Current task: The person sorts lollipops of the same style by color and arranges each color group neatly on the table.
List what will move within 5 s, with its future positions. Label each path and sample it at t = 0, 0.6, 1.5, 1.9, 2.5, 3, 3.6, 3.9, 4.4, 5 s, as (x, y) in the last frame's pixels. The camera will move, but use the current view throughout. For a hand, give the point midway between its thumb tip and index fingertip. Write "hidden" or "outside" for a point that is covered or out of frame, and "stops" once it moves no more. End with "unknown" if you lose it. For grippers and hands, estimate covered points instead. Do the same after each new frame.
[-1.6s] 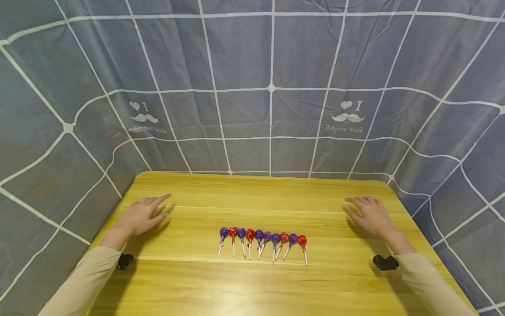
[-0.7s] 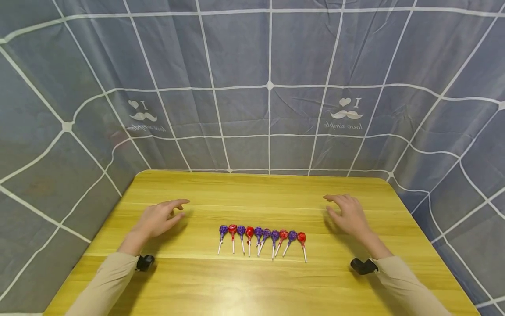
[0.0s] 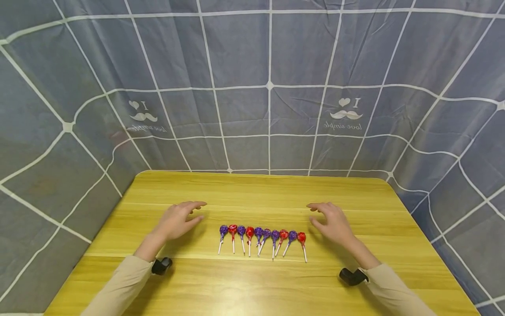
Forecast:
left hand: (202, 211) (210, 218) (214, 221) (219, 227) (222, 230) stops
right hand: (307, 213) (300, 219) (291, 232) (290, 235) stops

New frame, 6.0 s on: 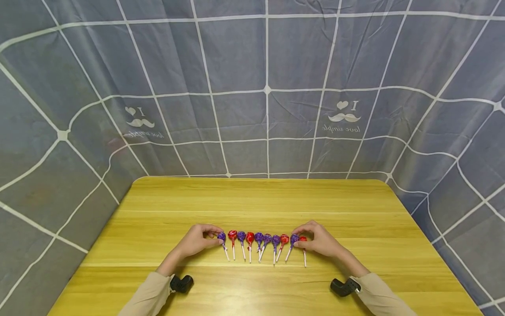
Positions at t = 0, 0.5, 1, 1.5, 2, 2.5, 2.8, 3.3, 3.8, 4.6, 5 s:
purple lollipop: (222, 239) (222, 237) (219, 229) (219, 218) (219, 210) (224, 200) (224, 194) (226, 186) (227, 185) stops
purple lollipop: (294, 240) (296, 237) (295, 225) (285, 216) (274, 206) (263, 195) (258, 192) (249, 186) (245, 184) (241, 183) (238, 183)
left hand: (220, 238) (219, 236) (217, 228) (217, 218) (218, 209) (222, 198) (222, 192) (224, 185) (224, 183) stops
right hand: (290, 241) (292, 237) (292, 225) (282, 215) (272, 206) (261, 195) (256, 191) (246, 186) (242, 183) (238, 181) (235, 181)

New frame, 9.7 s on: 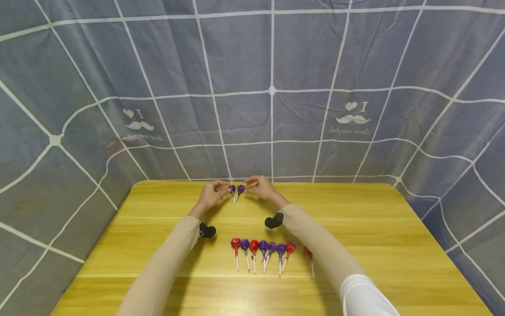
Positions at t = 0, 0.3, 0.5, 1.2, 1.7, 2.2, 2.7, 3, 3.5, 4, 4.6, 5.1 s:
left hand: (226, 188) (225, 190) (223, 194) (228, 208) (228, 219) (228, 231) (230, 239) (234, 242) stops
right hand: (242, 187) (247, 187) (249, 188) (253, 202) (252, 217) (253, 229) (252, 240) (250, 243) (248, 245) stops

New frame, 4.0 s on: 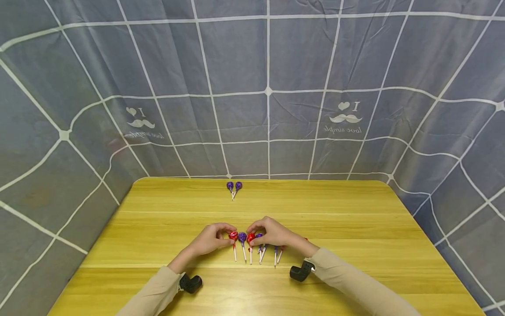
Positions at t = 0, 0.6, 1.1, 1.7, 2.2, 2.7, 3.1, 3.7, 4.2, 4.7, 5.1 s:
red lollipop: (233, 237) (233, 238) (233, 238) (233, 238) (233, 238) (231, 237) (231, 237) (228, 232) (229, 227) (227, 216) (223, 211)
red lollipop: (251, 239) (251, 239) (251, 240) (251, 240) (250, 241) (250, 240) (250, 239) (253, 233) (252, 225) (249, 212) (247, 207)
left hand: (233, 237) (234, 237) (233, 238) (233, 239) (232, 239) (231, 239) (231, 238) (227, 233) (228, 226) (226, 216) (222, 210)
right hand: (245, 239) (245, 241) (245, 241) (245, 241) (246, 242) (246, 242) (246, 240) (249, 234) (248, 224) (245, 213) (243, 208)

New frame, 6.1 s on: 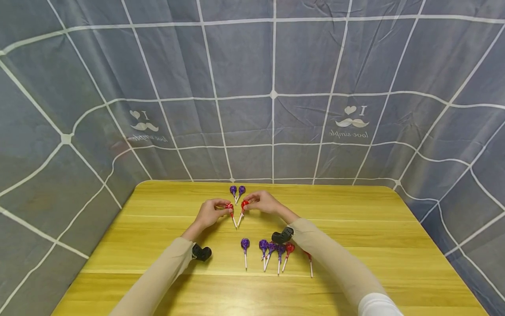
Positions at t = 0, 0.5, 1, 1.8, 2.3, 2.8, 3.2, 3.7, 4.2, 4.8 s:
left hand: (228, 207) (229, 208) (230, 208) (230, 208) (230, 209) (229, 209) (229, 209) (228, 209) (224, 212) (226, 221)
right hand: (242, 205) (240, 206) (237, 208) (237, 208) (238, 209) (236, 209) (237, 209) (238, 208) (245, 206) (253, 212)

